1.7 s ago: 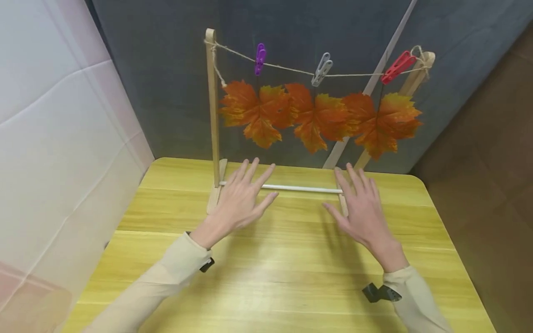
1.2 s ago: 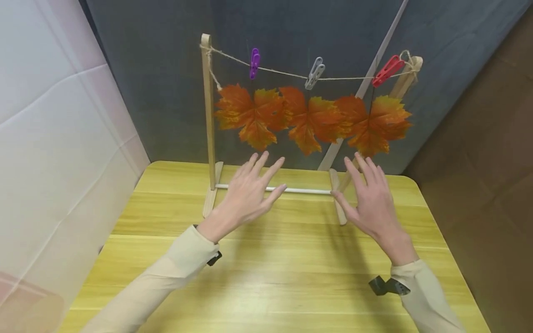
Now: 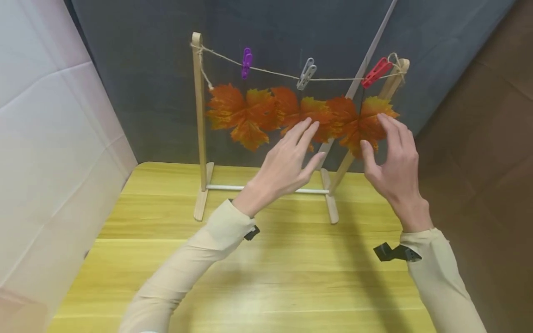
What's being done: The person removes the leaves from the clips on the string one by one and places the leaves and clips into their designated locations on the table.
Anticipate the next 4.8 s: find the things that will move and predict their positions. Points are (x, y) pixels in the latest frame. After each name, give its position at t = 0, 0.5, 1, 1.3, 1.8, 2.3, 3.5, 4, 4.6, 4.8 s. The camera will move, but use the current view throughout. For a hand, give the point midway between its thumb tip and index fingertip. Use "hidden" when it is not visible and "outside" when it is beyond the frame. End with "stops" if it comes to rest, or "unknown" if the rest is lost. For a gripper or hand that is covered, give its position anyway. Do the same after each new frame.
red clothespin: (376, 72) (376, 72) (376, 72) (376, 72) (376, 72) (375, 75) (380, 68) (386, 68) (388, 76) (387, 85)
orange maple leaf: (361, 123) (361, 123) (361, 123) (361, 123) (361, 123) (361, 123) (371, 122) (376, 135) (390, 138) (386, 148)
left hand: (308, 139) (322, 124) (334, 113) (340, 107) (345, 98) (350, 96) (351, 103) (358, 113) (363, 125) (360, 133)
right hand: (357, 131) (364, 107) (376, 80) (377, 68) (371, 63) (370, 63) (378, 57) (387, 57) (386, 69) (384, 79)

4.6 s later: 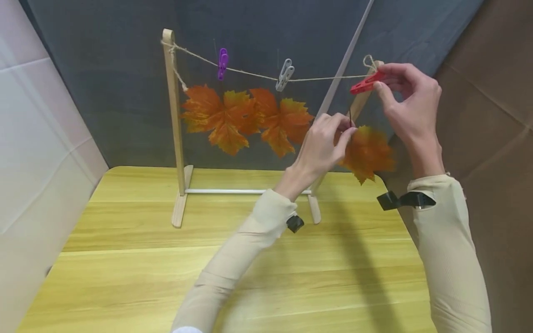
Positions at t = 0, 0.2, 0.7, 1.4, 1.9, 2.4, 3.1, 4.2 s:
red clothespin: (366, 84) (365, 92) (357, 116) (351, 138) (348, 156) (337, 171) (321, 192) (313, 219)
orange maple leaf: (362, 151) (359, 161) (342, 178) (313, 199) (292, 214) (264, 225) (237, 240) (185, 258)
left hand: (341, 131) (338, 139) (323, 155) (300, 172) (280, 185) (258, 194) (229, 202) (173, 222)
right hand: (364, 76) (362, 87) (353, 114) (348, 140) (345, 159) (334, 174) (317, 194) (311, 220)

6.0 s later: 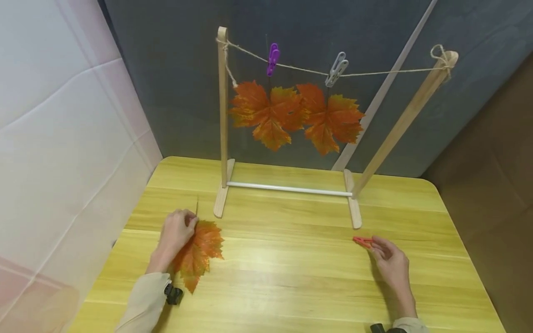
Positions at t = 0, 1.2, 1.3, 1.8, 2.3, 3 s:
left hand: (186, 218) (193, 200) (194, 199) (206, 190) (219, 181) (241, 161)
right hand: (359, 242) (368, 225) (369, 222) (366, 204) (359, 187) (350, 155)

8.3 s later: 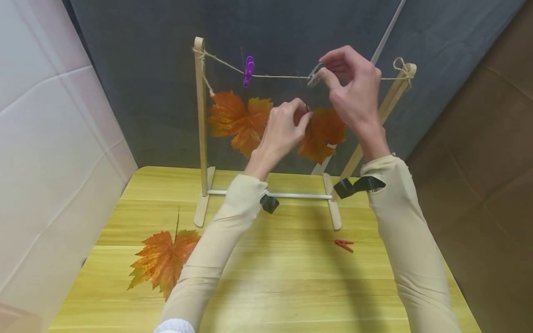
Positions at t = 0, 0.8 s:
orange maple leaf: (318, 132) (323, 150)
left hand: (298, 115) (305, 138)
right hand: (309, 66) (321, 66)

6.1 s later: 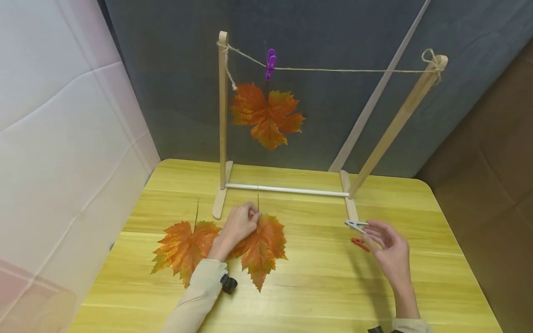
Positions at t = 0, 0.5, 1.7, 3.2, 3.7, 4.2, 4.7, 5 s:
grey clothespin: (356, 226) (357, 238) (358, 257) (356, 259) (356, 259) (356, 259) hidden hidden
left hand: (249, 213) (248, 216) (246, 214) (237, 178) (234, 170) (236, 158) (233, 142) (230, 131)
right hand: (352, 229) (353, 242) (354, 257) (344, 209) (336, 194) (329, 175) (319, 159) (313, 147)

